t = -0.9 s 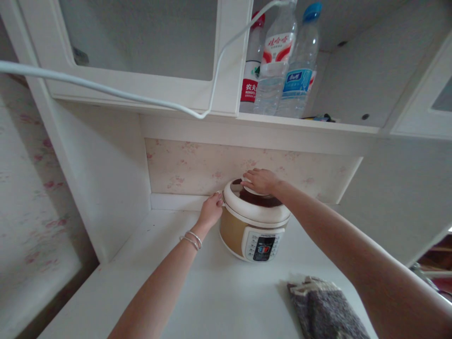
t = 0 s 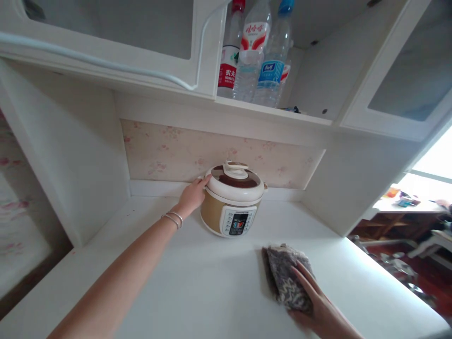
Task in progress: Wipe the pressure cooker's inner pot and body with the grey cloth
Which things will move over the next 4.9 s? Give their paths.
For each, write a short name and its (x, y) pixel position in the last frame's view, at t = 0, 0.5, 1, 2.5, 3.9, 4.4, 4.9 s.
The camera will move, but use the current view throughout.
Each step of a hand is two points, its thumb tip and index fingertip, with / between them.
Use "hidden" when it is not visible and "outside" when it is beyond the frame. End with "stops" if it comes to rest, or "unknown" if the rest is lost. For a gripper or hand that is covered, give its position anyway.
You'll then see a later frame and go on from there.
grey patterned cloth: (290, 277) (297, 212) (237, 156) (232, 178) (224, 162) (243, 182) (259, 185)
left hand: (201, 189)/(210, 176) (200, 188)/(210, 176) (201, 188)/(209, 176) (236, 197)/(241, 170) (231, 159)/(225, 159) (253, 197)/(252, 184) (262, 168)/(267, 173)
right hand: (298, 317)/(289, 270) (304, 211)/(310, 201) (240, 157)/(238, 152) (242, 173)/(239, 164) (258, 203)/(258, 190) (257, 203)/(259, 190) (260, 191)/(263, 178)

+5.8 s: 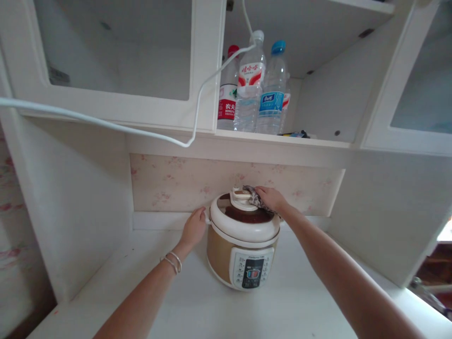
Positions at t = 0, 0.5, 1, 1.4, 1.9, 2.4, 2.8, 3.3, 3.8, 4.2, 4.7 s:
grey patterned cloth: (257, 198) (265, 207) (277, 236) (267, 223) (215, 198) (231, 184) (223, 206) (229, 239) (225, 276) (250, 245) (262, 281)
left hand: (203, 211)/(207, 208) (202, 212)/(206, 208) (263, 246)/(270, 230) (252, 237)/(270, 230) (216, 204)/(213, 196) (236, 187)/(232, 185) (230, 219)/(223, 209) (240, 273)/(242, 260) (230, 310)/(239, 301) (265, 274)/(271, 266) (277, 319)/(284, 307)
right hand: (256, 190)/(253, 190) (257, 215)/(262, 203) unknown

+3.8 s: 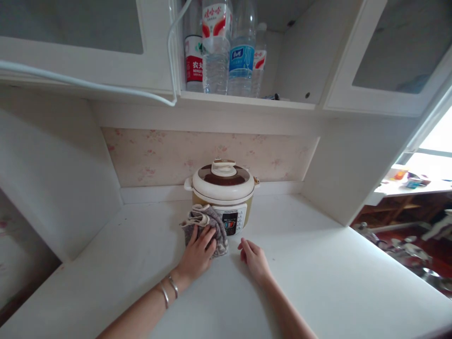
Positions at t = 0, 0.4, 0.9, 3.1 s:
gold and white pressure cooker: (222, 199) (222, 199) (222, 199) (247, 196)
grey patterned cloth: (206, 229) (224, 202) (237, 230) (279, 223)
left hand: (210, 250)/(217, 244) (235, 221)/(240, 215) (246, 252)/(252, 244) (221, 207)/(220, 201)
right hand: (243, 238)/(239, 252) (244, 238)/(239, 251) (252, 241)/(249, 245) (276, 224)/(281, 216)

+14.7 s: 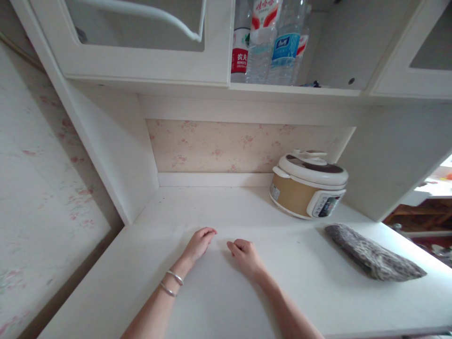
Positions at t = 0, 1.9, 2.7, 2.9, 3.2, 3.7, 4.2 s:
gold and white pressure cooker: (309, 186) (290, 186) (194, 188) (183, 189) (184, 189) (182, 189) (178, 186)
left hand: (215, 233)/(218, 234) (255, 167)/(254, 173) (161, 172)/(161, 176) (144, 175)/(148, 179) (179, 204)/(177, 192) (209, 218)/(216, 213) (200, 213)/(205, 212)
right hand: (230, 242)/(235, 257) (278, 237)/(286, 253) (280, 237)/(284, 253) (279, 238)/(284, 253) stops

